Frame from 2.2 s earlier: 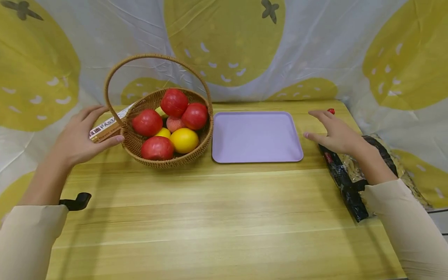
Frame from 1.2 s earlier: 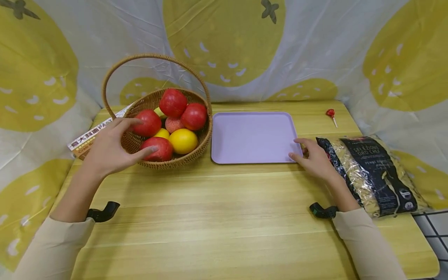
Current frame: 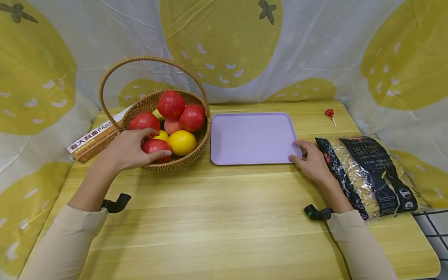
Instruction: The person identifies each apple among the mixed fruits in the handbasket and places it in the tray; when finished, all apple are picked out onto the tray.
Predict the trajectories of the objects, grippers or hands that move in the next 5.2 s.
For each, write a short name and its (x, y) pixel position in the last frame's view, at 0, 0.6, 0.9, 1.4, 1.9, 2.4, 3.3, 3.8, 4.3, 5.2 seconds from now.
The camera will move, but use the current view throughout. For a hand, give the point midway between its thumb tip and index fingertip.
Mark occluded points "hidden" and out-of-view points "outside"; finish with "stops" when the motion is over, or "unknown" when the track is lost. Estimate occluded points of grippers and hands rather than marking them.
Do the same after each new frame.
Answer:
red apple: (157, 150) (160, 150) (158, 147) (160, 136) (179, 130) (221, 127) (245, 124) (237, 120) stops
left hand: (158, 143) (161, 149) (161, 148) (162, 136) (181, 130) (224, 126) (243, 122) (233, 117) (234, 116) (234, 141)

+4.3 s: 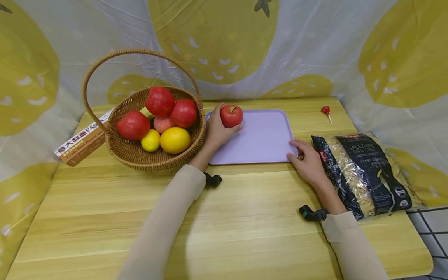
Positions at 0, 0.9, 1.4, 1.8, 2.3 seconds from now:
left hand: (228, 114) (228, 141) (177, 124) (158, 103) (151, 94)

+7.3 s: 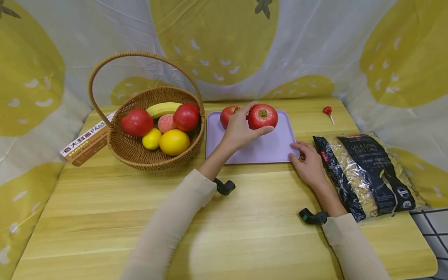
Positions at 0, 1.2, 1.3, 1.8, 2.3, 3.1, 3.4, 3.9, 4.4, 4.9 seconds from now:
left hand: (261, 114) (261, 116) (261, 115) (258, 124) (257, 138) (181, 120) (153, 110) (139, 110) stops

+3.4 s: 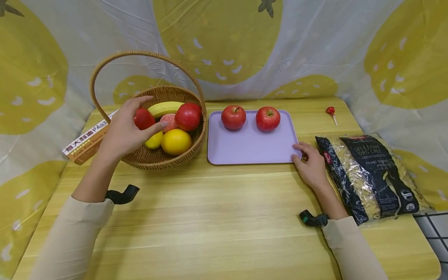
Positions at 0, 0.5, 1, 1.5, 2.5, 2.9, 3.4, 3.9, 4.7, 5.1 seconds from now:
red apple: (143, 119) (143, 119) (143, 118) (144, 118) (146, 118) (147, 118) (150, 116) (158, 116) (204, 128) (232, 135)
left hand: (155, 110) (141, 110) (141, 111) (139, 112) (147, 113) (145, 112) (149, 113) (158, 113) (205, 128) (232, 134)

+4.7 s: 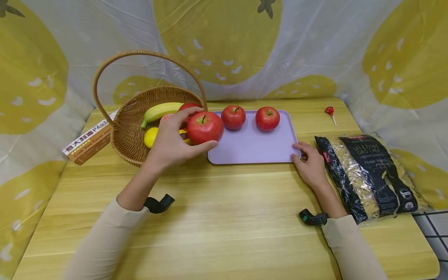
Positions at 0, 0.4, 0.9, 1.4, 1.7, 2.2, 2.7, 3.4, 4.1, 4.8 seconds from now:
red apple: (205, 128) (232, 135) (238, 139) (235, 140) stops
left hand: (206, 128) (233, 134) (237, 137) (233, 138) (233, 137) (231, 139) (229, 147) (194, 121) (187, 114) (189, 114)

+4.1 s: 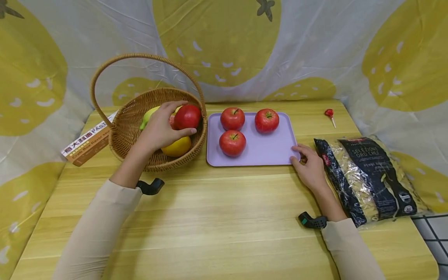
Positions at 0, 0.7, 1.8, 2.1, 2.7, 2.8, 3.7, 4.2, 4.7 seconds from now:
red apple: (188, 118) (188, 118) (193, 121) (192, 123) (178, 118) (172, 118) (210, 121) (254, 134) (270, 140)
left hand: (186, 116) (188, 116) (194, 120) (193, 121) (180, 117) (174, 116) (211, 118) (256, 132) (269, 138)

